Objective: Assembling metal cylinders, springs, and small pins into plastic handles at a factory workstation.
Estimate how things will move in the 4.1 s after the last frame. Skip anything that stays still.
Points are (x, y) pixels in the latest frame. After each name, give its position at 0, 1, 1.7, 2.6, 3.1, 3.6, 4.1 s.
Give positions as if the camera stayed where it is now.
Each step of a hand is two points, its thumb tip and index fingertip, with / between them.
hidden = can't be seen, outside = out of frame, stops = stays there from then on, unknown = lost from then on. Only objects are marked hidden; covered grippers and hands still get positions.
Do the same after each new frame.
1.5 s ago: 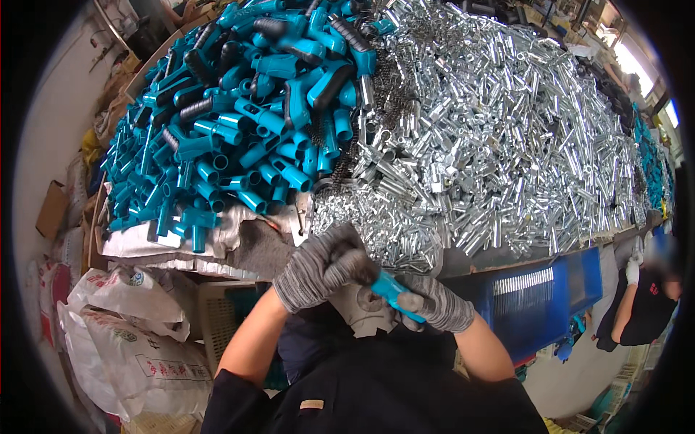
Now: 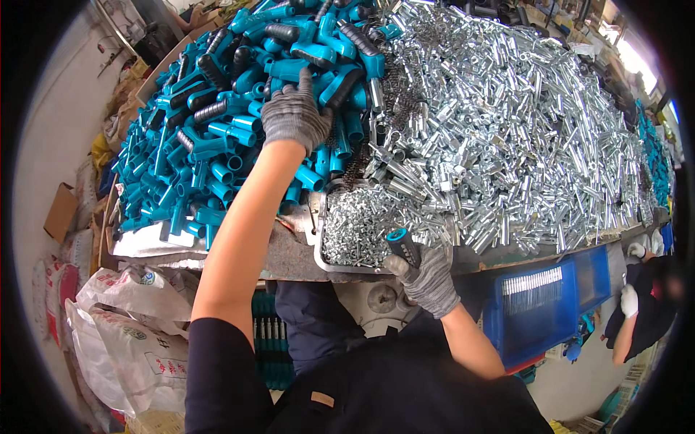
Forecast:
teal and black tool barrel: (403, 246) (417, 250) (423, 271) (385, 293) (390, 301) (420, 294) (496, 257)
teal pistol-grip handle: (288, 71) (423, 200) (431, 201) (386, 262) (405, 261) (451, 193) (561, 204)
left hand: (325, 107)/(303, 63) (366, 195)/(397, 181) (413, 228)/(399, 176) (399, 163)/(421, 165) (410, 170)/(425, 177) (447, 204)/(429, 155) (409, 173)/(418, 155)
right hand: (384, 264)/(396, 251) (397, 259)/(410, 256) (412, 273)/(397, 265) (398, 301)/(385, 303) (409, 287)/(384, 296) (401, 292)/(391, 283) (474, 265)/(453, 251)

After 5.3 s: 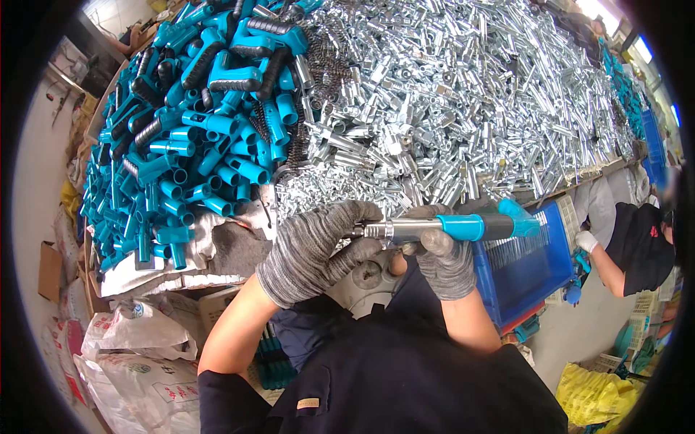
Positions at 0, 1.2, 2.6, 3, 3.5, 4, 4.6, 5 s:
teal and black tool barrel: (456, 227) (457, 229) (456, 230) (456, 226) (461, 221) (437, 235) (444, 222) (469, 214)
teal pistol-grip handle: (519, 219) (519, 230) (523, 229) (528, 220) (531, 206) (538, 160) (516, 127) (547, 157)
short metal nozzle tip: (356, 231) (368, 232) (365, 235) (351, 232) (371, 239) (379, 270) (388, 280) (400, 247)
left hand: (374, 244)/(367, 216) (376, 242)/(380, 215) (382, 241)/(379, 214) (366, 237)/(363, 203) (383, 249)/(376, 244) (385, 277)/(368, 270) (407, 299)/(409, 285) (408, 257)/(384, 255)
right hand: (423, 232)/(407, 216) (427, 229)/(412, 214) (428, 227)/(413, 214) (418, 226)/(409, 214) (432, 227)/(411, 223) (383, 247)/(396, 238) (401, 240)/(404, 234) (428, 224)/(426, 225)

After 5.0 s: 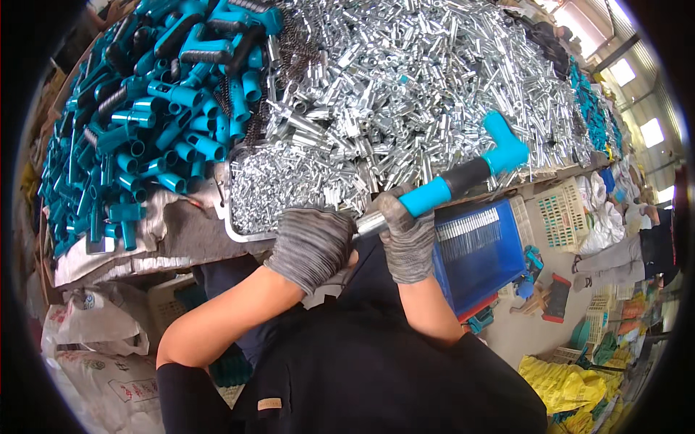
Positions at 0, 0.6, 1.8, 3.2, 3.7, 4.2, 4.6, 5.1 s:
teal and black tool barrel: (426, 197) (419, 207) (342, 277) hidden hidden hidden hidden (231, 324)
teal pistol-grip handle: (506, 146) (484, 116) (422, 292) hidden hidden hidden hidden (213, 343)
short metal nozzle tip: (355, 229) (361, 265) (307, 275) hidden hidden hidden hidden hidden
left hand: (363, 240)/(338, 237) (378, 288)/(367, 289) (316, 277)/(308, 272) (278, 261)/(283, 246) (359, 280)/(355, 256) (338, 295)/(342, 273) (344, 301)/(337, 282) (224, 349)/(221, 332)
right hand: (384, 205)/(382, 208) (383, 227)/(378, 221) (435, 250)/(395, 253) (301, 281)/(307, 266) (293, 280)/(305, 261) (294, 269)/(307, 259) (343, 288)/(344, 274) (320, 245)/(309, 253)

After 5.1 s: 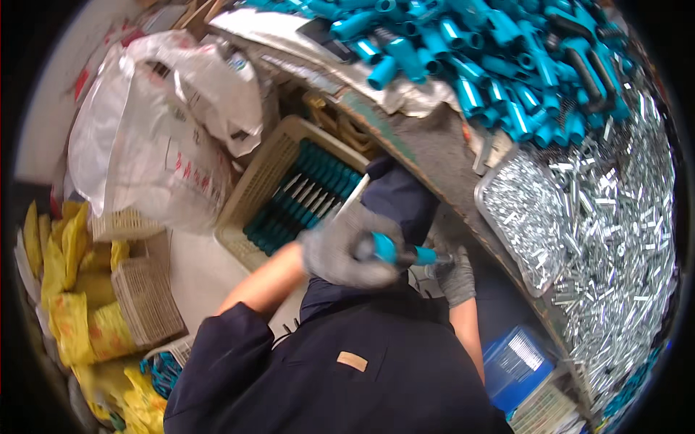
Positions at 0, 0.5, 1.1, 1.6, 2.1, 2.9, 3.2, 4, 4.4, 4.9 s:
teal and black tool barrel: (424, 256) (278, 179) (277, 197) (278, 197) (274, 201) (275, 195) hidden hidden hidden hidden
teal pistol-grip handle: (379, 247) (267, 178) (256, 222) (257, 221) (251, 231) (256, 219) hidden hidden hidden hidden
slotted metal cylinder: hidden hidden hidden hidden hidden hidden hidden (560, 204) (575, 177) (515, 219)
left hand: (394, 268)/(392, 246) (264, 179)/(268, 173) (247, 236)/(242, 230) (255, 223)/(244, 223) (250, 230)/(246, 234) (265, 223)/(260, 218) (292, 187)/(289, 172) (563, 186)/(568, 185) (567, 169)/(579, 169) (518, 224)/(511, 207)
right hand: (455, 248)/(443, 243) (456, 273)/(445, 267) (453, 265)/(442, 266) (445, 261)/(436, 266) (335, 260)/(350, 238) (206, 300)/(220, 264) (322, 341)/(344, 350) (521, 306)/(512, 319) (572, 297)/(567, 296) (626, 324)/(630, 331)

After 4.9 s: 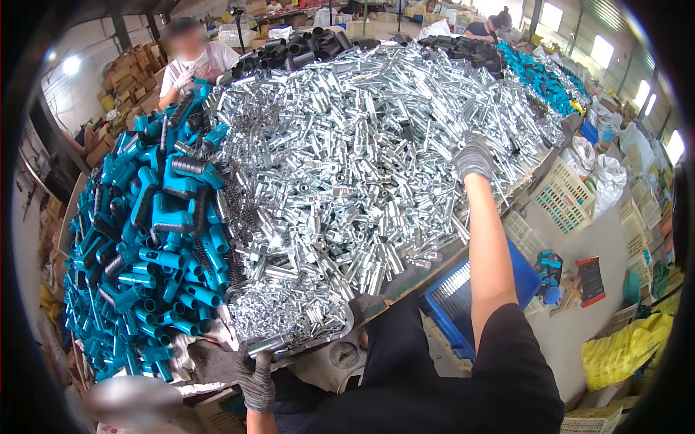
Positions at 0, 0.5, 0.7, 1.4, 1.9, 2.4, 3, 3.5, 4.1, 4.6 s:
slotted metal cylinder: (266, 346) (289, 319) (305, 338) (239, 355) (242, 335) (202, 288) (213, 284) (187, 253) (253, 312) (295, 368)
long metal firing rod: hidden (468, 172) (338, 294) (264, 377) hidden hidden hidden hidden hidden hidden
small metal pin: hidden hidden hidden hidden hidden hidden hidden hidden (327, 320) (315, 358)
left hand: (264, 351)/(261, 341) (292, 334)/(290, 318) (306, 340)/(306, 327) (240, 362)/(244, 339) (250, 344)/(235, 332) (222, 297)/(216, 283) (226, 296)/(245, 287) (206, 254)/(208, 252) (244, 325)/(235, 309) (309, 372)/(298, 342)
right hand: (459, 145)/(469, 134) (458, 191)/(444, 180) (330, 303)/(322, 293) (294, 353)/(275, 346) (272, 279)/(285, 258) (243, 281)/(251, 268) (262, 322)/(254, 262) (297, 292)/(293, 271) (338, 322)/(322, 308) (320, 363)/(310, 355)

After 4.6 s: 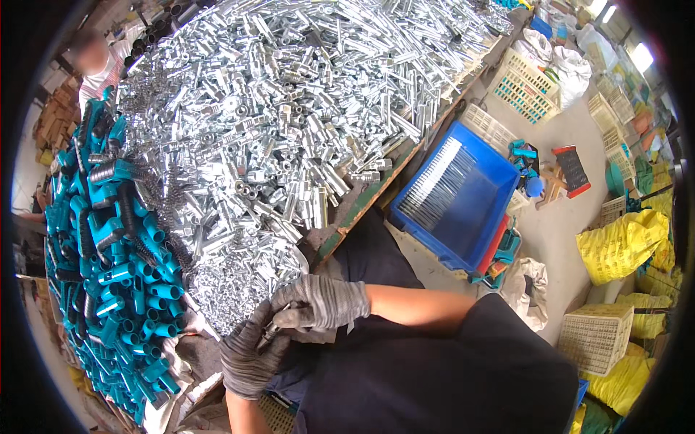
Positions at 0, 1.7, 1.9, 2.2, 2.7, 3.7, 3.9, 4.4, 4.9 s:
slotted metal cylinder: (268, 334) (245, 308) (228, 311) (249, 310) (235, 309) (242, 308) (241, 305) (233, 292) (240, 277)
narrow metal tube: hidden hidden hidden (266, 287) (245, 281) (237, 279) (236, 273) (235, 270) (241, 254)
left hand: (284, 333)/(261, 304) (253, 298)/(247, 285) (241, 303)/(240, 293) (265, 318)/(263, 310) (250, 318)/(245, 316) (249, 322)/(242, 315) (248, 319)/(240, 313) (236, 311)/(226, 301) (244, 288)/(243, 284)
right hand: (284, 324)/(273, 317) (457, 173)/(456, 162) (427, 178)/(423, 164) (279, 300)/(266, 296) (243, 266)/(249, 274) (233, 261)/(238, 266) (230, 259)/(232, 260) (226, 263)/(227, 266) (177, 239)/(181, 207)

